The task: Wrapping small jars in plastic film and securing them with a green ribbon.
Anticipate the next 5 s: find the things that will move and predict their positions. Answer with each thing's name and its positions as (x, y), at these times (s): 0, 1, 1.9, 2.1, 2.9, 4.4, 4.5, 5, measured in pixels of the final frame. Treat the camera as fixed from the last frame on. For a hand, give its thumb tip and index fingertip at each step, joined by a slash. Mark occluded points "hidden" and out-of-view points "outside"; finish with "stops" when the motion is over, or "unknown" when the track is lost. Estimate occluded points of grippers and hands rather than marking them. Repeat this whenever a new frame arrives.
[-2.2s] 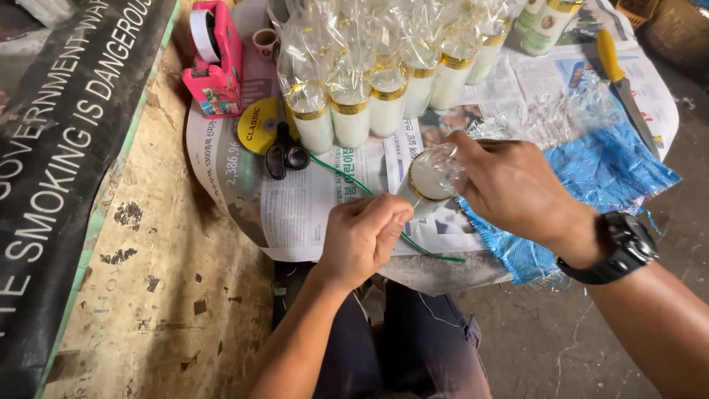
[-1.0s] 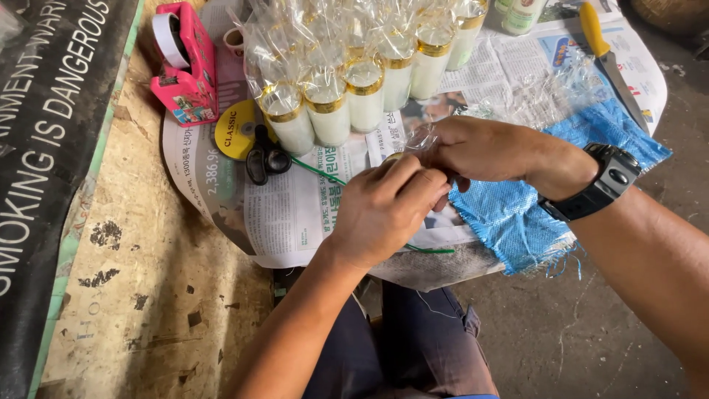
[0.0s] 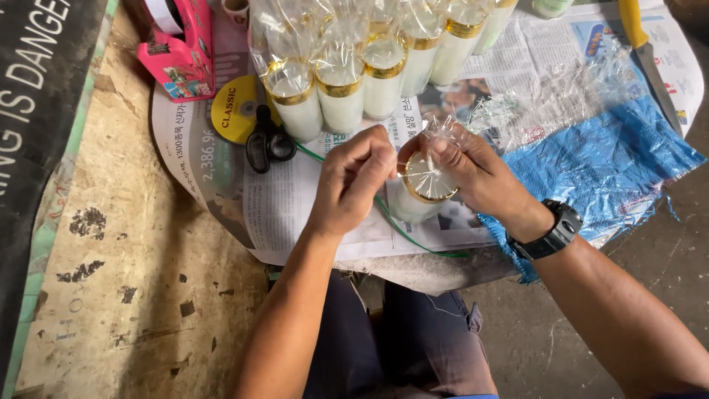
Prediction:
white jar with gold rim in clear plastic wrap: (421, 188) (448, 199) stops
left hand: (397, 158)/(399, 182) (439, 229)/(428, 234) (440, 216)/(422, 234) (438, 210)/(418, 233) (430, 171)/(428, 159) (451, 157)/(447, 166) (446, 159)/(444, 173) (441, 161)/(445, 173)
right hand: (422, 136)/(411, 161) (378, 369)/(368, 328) (485, 324)/(452, 312) (488, 214)/(459, 208) (442, 161)/(448, 172) (466, 152)/(464, 155) (468, 154)/(466, 153) (463, 162)/(469, 164)

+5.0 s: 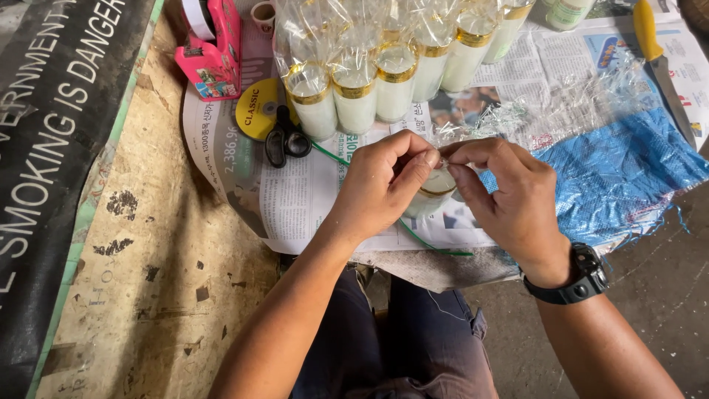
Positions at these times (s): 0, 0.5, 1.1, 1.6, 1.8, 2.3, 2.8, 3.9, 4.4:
left hand: (430, 154)/(433, 166) (422, 145)/(401, 153) (403, 158)/(404, 159) (421, 149)/(421, 152) (436, 165)/(442, 159) (438, 144)/(433, 139) (439, 151)/(442, 163) (424, 149)/(422, 150) (396, 134)/(391, 138)
right hand: (451, 157)/(455, 158) (484, 208)/(480, 217) (470, 195)/(462, 176) (447, 172)/(438, 175) (441, 148)/(436, 166) (455, 157)/(447, 161) (461, 156)/(449, 148) (484, 187)/(481, 196) (479, 220)/(483, 232)

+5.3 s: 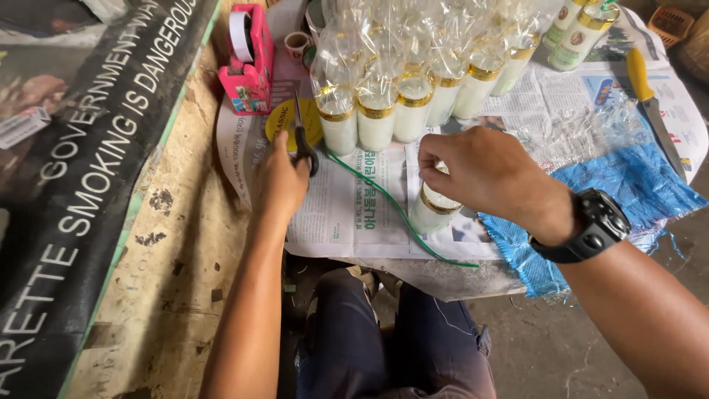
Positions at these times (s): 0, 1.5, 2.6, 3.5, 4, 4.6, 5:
black-handled scissors: (301, 142) (401, 193) (282, 161) stops
green ribbon: (393, 203) (393, 203) (431, 243) (455, 127) (445, 167) (453, 194) (445, 178)
left hand: (304, 160)/(285, 132) (365, 212)/(384, 181) (422, 235)/(424, 206) (438, 131)/(433, 129) (430, 166)/(430, 164) (453, 197)/(443, 196) (447, 194)/(445, 195)
right hand: (431, 169)/(435, 174) (475, 177)/(460, 173) (458, 271)/(457, 266) (477, 130)/(470, 128) (481, 178)/(484, 177) (469, 194)/(462, 189) (461, 183)/(447, 171)

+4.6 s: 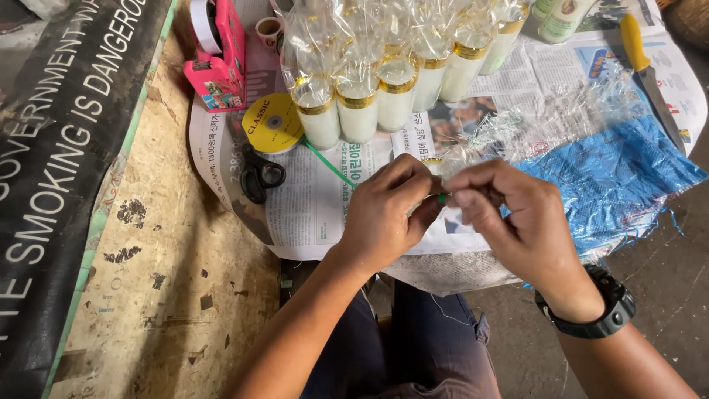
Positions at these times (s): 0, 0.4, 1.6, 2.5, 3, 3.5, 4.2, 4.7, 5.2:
white jar with gold rim in clear plastic wrap: (439, 188) (439, 188) (439, 188) (439, 188) (439, 188) (423, 196) (428, 194) (432, 181) (428, 191)
green ribbon: (440, 198) (429, 179) (436, 173) (436, 178) (434, 180) (429, 189) (439, 188) (447, 185) (449, 198)
left hand: (441, 194)/(431, 194) (435, 193)/(432, 194) (428, 169)/(431, 177) (425, 171)/(425, 178) (425, 181)/(419, 182) (417, 211)/(407, 210) (429, 203)/(409, 209) (447, 208)/(432, 218) (453, 225)/(442, 227)
right hand: (459, 193)/(450, 188) (450, 178)/(434, 166) (464, 168)/(451, 169) (448, 187)/(443, 156) (449, 177)/(448, 177) (463, 161)/(451, 163) (447, 179)/(442, 174) (451, 163)/(450, 166) (445, 167)/(443, 168)

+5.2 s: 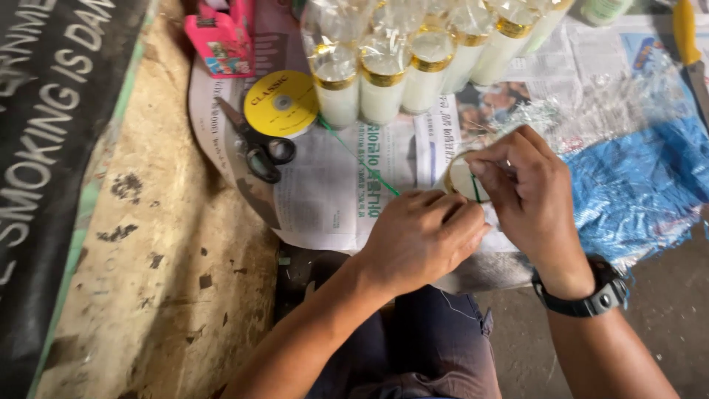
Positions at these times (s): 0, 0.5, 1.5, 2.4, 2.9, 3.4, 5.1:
white jar with gold rim in clear plastic wrap: (463, 182) (469, 184) (469, 184) (469, 184) (469, 184) (453, 184) (439, 179)
black-handled scissors: (256, 144) (258, 134) (430, 276) (462, 250) (423, 254) (343, 190) (276, 113)
green ribbon: (475, 188) (402, 209) (403, 193) (408, 187) (366, 196) stops
left hand: (481, 220)/(469, 221) (285, 144)/(251, 115) (424, 342)/(430, 261) (468, 298)/(465, 251) (437, 281)/(432, 223) (321, 235)/(332, 174) (272, 139)/(265, 119)
right hand: (477, 154)/(474, 156) (465, 211)/(516, 138) (469, 199)/(482, 188) (491, 200)/(495, 200) (497, 172)/(479, 147) (453, 154)/(450, 142) (668, 277)/(682, 233)

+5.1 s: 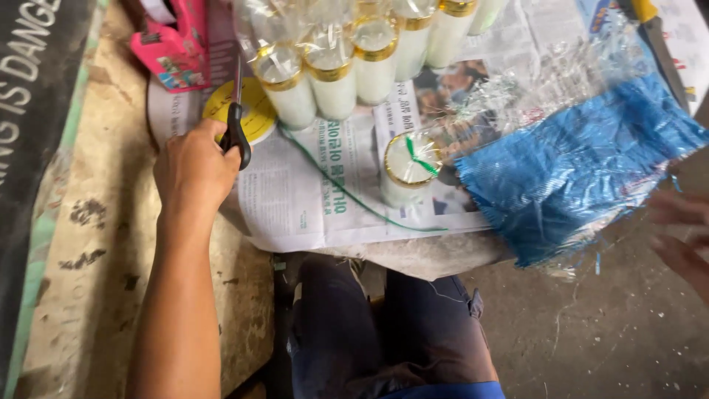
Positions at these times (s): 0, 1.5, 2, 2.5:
black-handled scissors: (235, 124) (263, 151) (255, 126) (254, 105)
left hand: (235, 150)/(227, 131) (259, 146)/(253, 138) (262, 137)/(257, 128) (283, 114)/(229, 71)

